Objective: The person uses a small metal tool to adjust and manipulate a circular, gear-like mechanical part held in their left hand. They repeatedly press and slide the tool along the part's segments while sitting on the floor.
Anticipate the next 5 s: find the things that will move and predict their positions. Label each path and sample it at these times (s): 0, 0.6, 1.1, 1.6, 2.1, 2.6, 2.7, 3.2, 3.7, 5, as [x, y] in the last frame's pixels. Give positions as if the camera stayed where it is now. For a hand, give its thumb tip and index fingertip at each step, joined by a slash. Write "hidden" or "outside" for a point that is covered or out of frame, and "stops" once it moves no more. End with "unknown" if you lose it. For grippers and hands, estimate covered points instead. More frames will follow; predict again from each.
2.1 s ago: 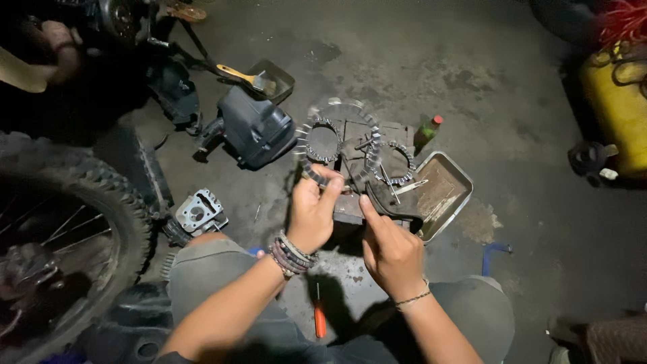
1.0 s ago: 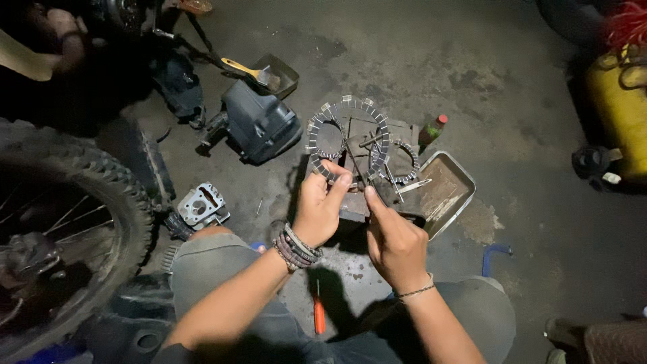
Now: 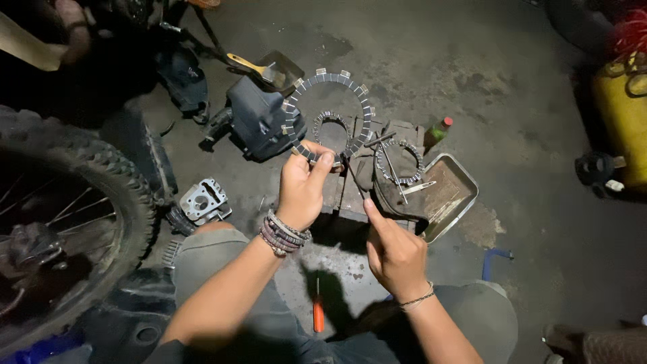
toothed clutch friction ring: [329, 116] [338, 127] [348, 134] [312, 111] [324, 117] [334, 126] [347, 136] [325, 121] [354, 135] [346, 132]
thin dark metal file: [355, 180] [358, 178] [360, 170] [361, 178] [356, 183] [357, 182] [361, 175] [378, 172] [369, 174] [362, 177]
left hand: [327, 152]/[329, 153] [334, 162]/[338, 163] [346, 168]/[349, 171] [316, 147]/[319, 151] [326, 153]/[328, 155] [332, 161]/[334, 162] [344, 171]/[347, 173] [328, 156]/[331, 159] [345, 168]/[346, 170] [343, 167]/[346, 168]
right hand: [375, 234]/[366, 204] [377, 227]/[367, 197] [377, 223]/[367, 192] [387, 238]/[374, 207] [380, 233]/[369, 206] [377, 234]/[369, 204] [380, 228]/[371, 199] [391, 226]/[388, 200] [385, 229]/[376, 202] [382, 226]/[371, 198]

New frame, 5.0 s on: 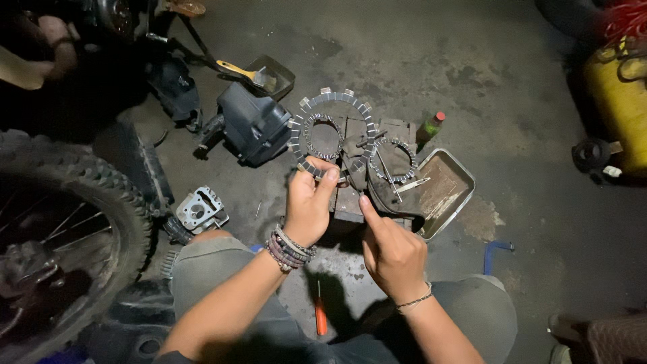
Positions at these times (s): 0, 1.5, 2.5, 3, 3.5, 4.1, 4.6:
toothed clutch friction ring: [333, 134] [324, 130] [335, 138] [338, 141] [329, 134] [305, 118] [305, 113]
thin dark metal file: [352, 179] [349, 182] [353, 177] [353, 175] [353, 179] [348, 184] [366, 176]
left hand: [332, 169]/[335, 170] [325, 165]/[330, 166] [335, 173]/[338, 175] [339, 176]/[342, 179] [332, 170]/[335, 171] [311, 152]/[314, 158] [309, 154]/[312, 156]
right hand: [375, 227]/[361, 199] [377, 230]/[363, 204] [379, 229]/[365, 201] [376, 227]/[365, 199] [375, 228]/[364, 201] [380, 234]/[362, 208] [385, 230]/[376, 205]

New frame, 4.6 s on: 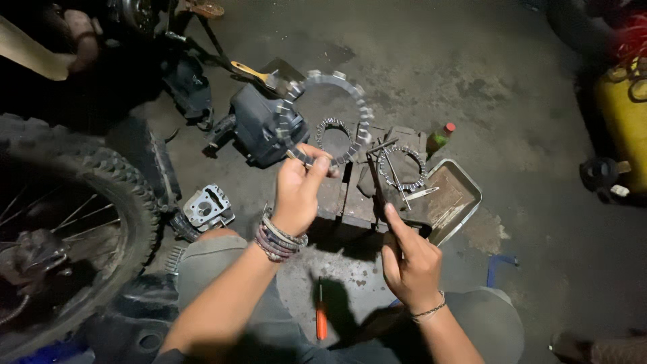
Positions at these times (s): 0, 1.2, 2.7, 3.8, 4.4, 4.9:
toothed clutch friction ring: [323, 117] [353, 133] [355, 140] [359, 140] [299, 103] [330, 117]
thin dark metal file: [379, 182] [373, 176] [370, 180] [371, 174] [362, 193] [379, 181]
left hand: [325, 158]/[328, 160] [352, 168]/[353, 171] [353, 174]/[355, 178] [357, 178]/[360, 181] [303, 142]/[306, 146] [328, 157]/[332, 159]
right hand: [395, 237]/[389, 211] [393, 234]/[385, 206] [392, 237]/[383, 205] [387, 233]/[383, 203] [391, 251]/[376, 218] [398, 237]/[392, 212]

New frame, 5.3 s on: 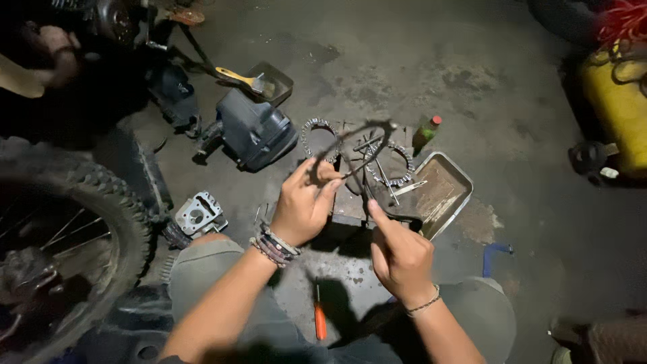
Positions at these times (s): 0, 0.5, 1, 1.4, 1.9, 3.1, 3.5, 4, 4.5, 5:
toothed clutch friction ring: [350, 151] [330, 132] [329, 134] [327, 133] [325, 134] [341, 144] [341, 143] [348, 148] [336, 140] [343, 142]
thin dark metal file: [358, 179] [358, 176] [353, 179] [352, 185] [350, 184] [353, 170] [355, 173] [357, 166] [354, 176] [355, 171]
left hand: [336, 182]/[337, 178] [331, 166]/[331, 169] [331, 168]/[332, 169] [328, 165]/[330, 169] [326, 166]/[328, 168] [343, 178]/[345, 181] [341, 177]/[346, 181] [349, 182]/[351, 185] [338, 175]/[341, 176] [342, 178]/[346, 181]
right hand: [386, 235]/[373, 208] [380, 233]/[371, 203] [378, 232]/[366, 203] [379, 230]/[364, 203] [382, 233]/[362, 205] [379, 224]/[366, 196] [380, 227]/[367, 198] [381, 220]/[370, 195] [377, 226]/[367, 199] [382, 227]/[369, 199]

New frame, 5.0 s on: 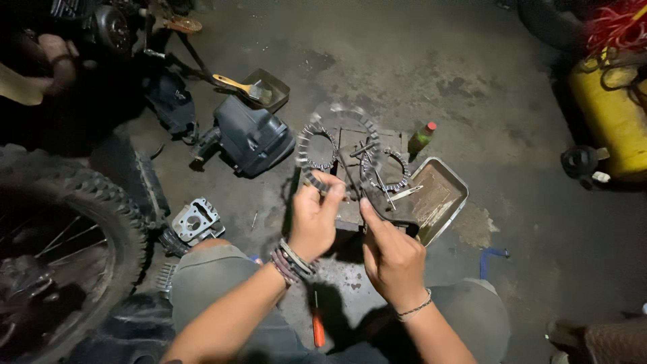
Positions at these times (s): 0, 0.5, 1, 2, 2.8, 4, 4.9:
toothed clutch friction ring: [339, 150] [285, 117] [335, 144] [336, 141] [338, 145] [287, 116] [312, 128]
thin dark metal file: [351, 178] [350, 193] [381, 187] [353, 176] [352, 178] [346, 186] [366, 177]
left hand: [338, 185]/[342, 188] [291, 152]/[296, 156] [325, 178]/[328, 177] [335, 174]/[339, 176] [335, 176]/[341, 178] [293, 153]/[297, 156] [313, 160]/[318, 161]
right hand: [377, 233]/[364, 205] [378, 252]/[363, 218] [393, 234]/[391, 216] [376, 233]/[364, 204] [376, 229]/[361, 201] [374, 237]/[361, 212] [383, 235]/[376, 207]

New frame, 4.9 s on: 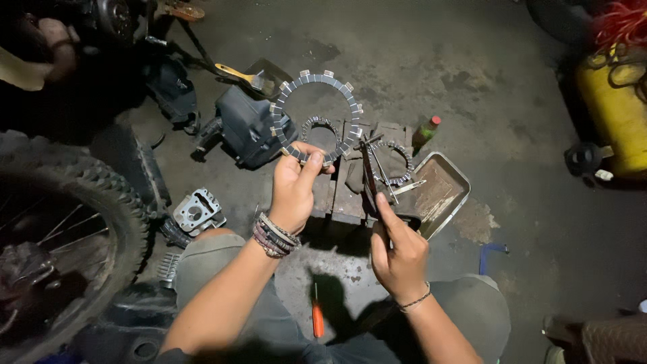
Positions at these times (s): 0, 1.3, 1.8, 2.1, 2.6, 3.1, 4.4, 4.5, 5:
toothed clutch friction ring: [316, 118] [335, 131] [355, 143] [352, 141] [300, 106] [315, 114] [279, 97] [282, 98] [311, 112]
thin dark metal file: [370, 170] [352, 167] [360, 160] [357, 161] [349, 179] stops
left hand: [317, 151]/[322, 152] [333, 165]/[338, 168] [350, 178]/[352, 181] [349, 175]/[353, 182] [306, 144]/[310, 146] [317, 150]/[320, 152] [286, 135]/[292, 136] [290, 136]/[293, 140] [313, 149]/[317, 151]
right hand: [385, 228]/[380, 200] [373, 222]/[361, 192] [377, 217]/[371, 188] [375, 222]/[369, 191] [373, 239]/[363, 204] [377, 229]/[362, 202] [377, 237]/[363, 207] [380, 236]/[364, 207] [368, 235]/[359, 205]

